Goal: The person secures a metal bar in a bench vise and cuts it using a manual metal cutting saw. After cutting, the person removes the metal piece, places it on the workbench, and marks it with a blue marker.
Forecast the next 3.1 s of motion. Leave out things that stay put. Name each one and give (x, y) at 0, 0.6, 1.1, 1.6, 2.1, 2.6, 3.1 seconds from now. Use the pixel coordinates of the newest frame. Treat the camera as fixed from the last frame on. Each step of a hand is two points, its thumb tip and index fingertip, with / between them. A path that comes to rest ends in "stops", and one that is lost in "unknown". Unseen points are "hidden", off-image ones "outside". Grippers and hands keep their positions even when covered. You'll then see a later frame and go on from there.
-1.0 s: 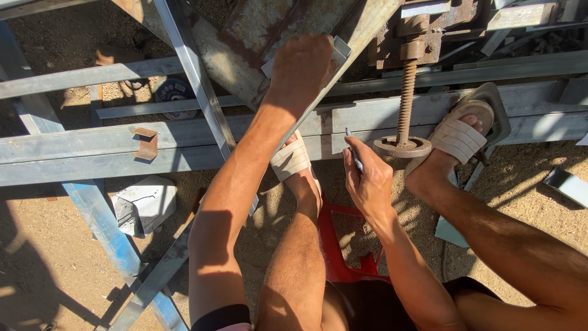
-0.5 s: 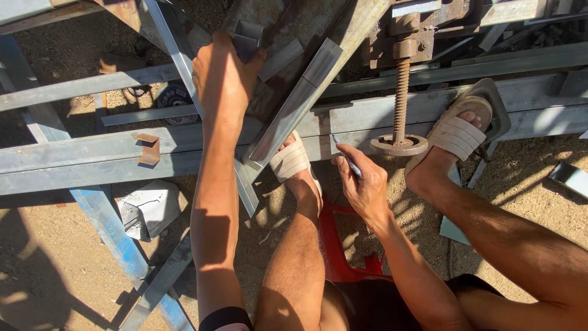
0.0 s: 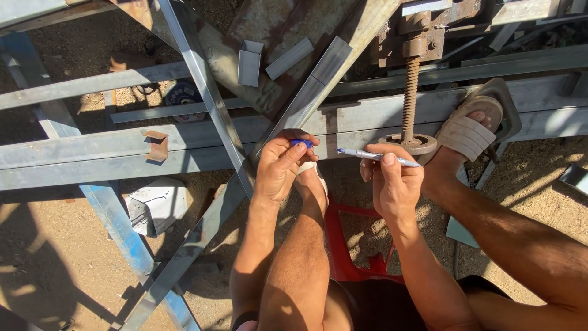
silver and blue marker: (379, 157) (373, 163) (365, 155) (358, 173) (339, 181) (341, 188) (346, 149)
blue marker cap: (300, 143) (342, 164) (346, 164) (309, 175) (310, 168) (323, 180) (339, 134)
left hand: (304, 144)/(307, 137) (335, 160)/(342, 159) (338, 156)/(343, 177) (305, 164)/(312, 155) (302, 162)/(312, 152) (321, 168)/(334, 165) (315, 138)/(296, 121)
right hand: (386, 154)/(368, 148) (371, 156)/(355, 158) (362, 148)/(351, 159) (347, 157)/(348, 177) (331, 184)/(331, 184) (327, 190)/(337, 197) (338, 150)/(343, 163)

